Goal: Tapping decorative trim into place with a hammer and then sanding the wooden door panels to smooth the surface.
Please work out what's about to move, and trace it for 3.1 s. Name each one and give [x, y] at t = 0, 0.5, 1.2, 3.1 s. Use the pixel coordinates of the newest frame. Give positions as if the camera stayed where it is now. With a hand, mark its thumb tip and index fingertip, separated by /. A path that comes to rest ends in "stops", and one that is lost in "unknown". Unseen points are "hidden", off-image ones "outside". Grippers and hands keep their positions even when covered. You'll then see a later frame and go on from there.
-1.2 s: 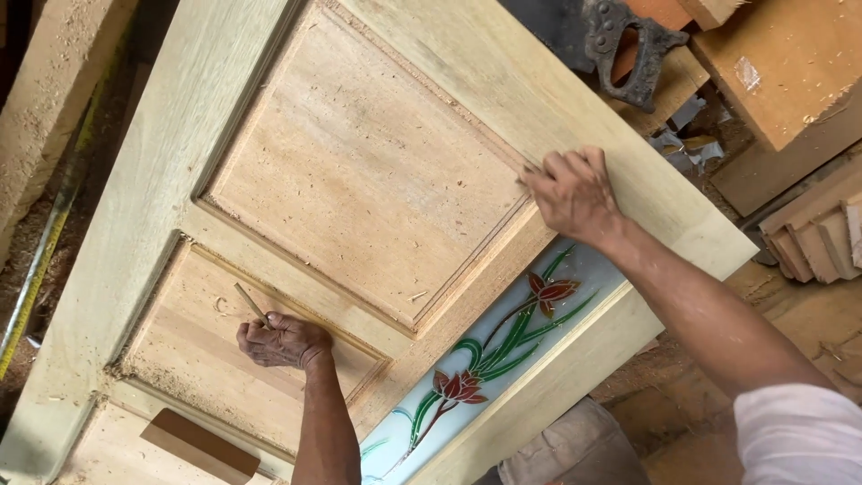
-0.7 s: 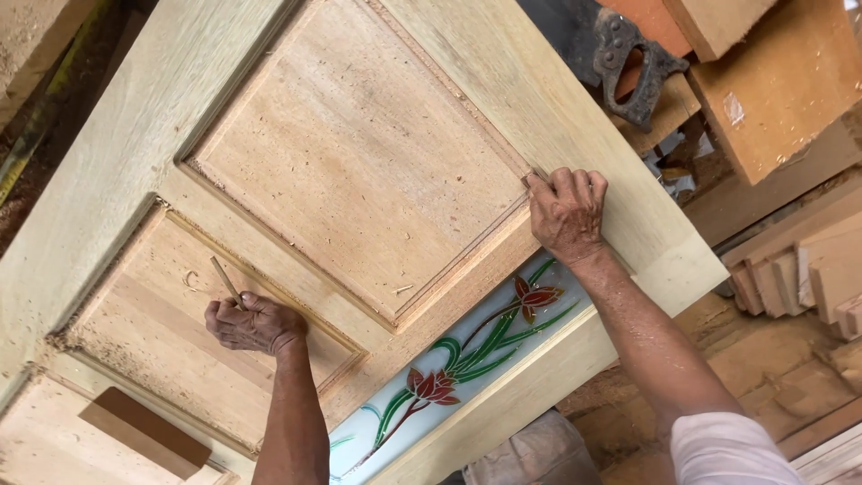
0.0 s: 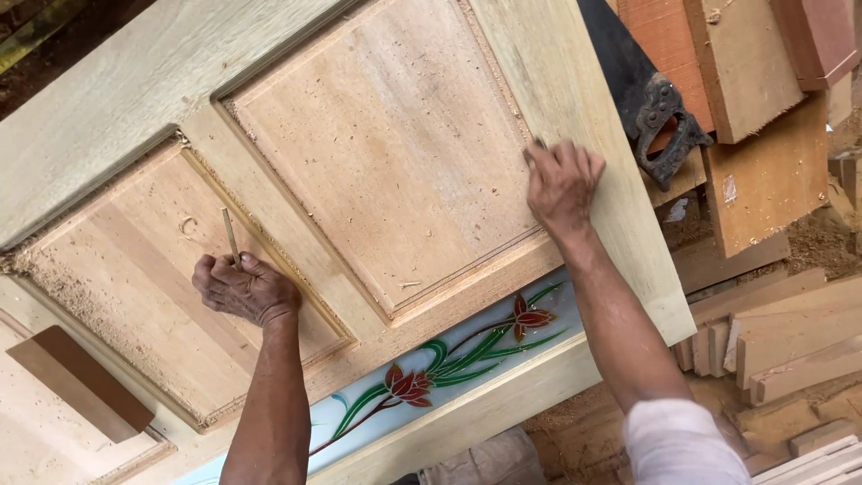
small piece of sandpaper: [535, 147] [538, 160] [502, 83] hidden
right hand: [538, 161]/[529, 155] [539, 167]/[532, 162] [496, 92]/[495, 88] unknown

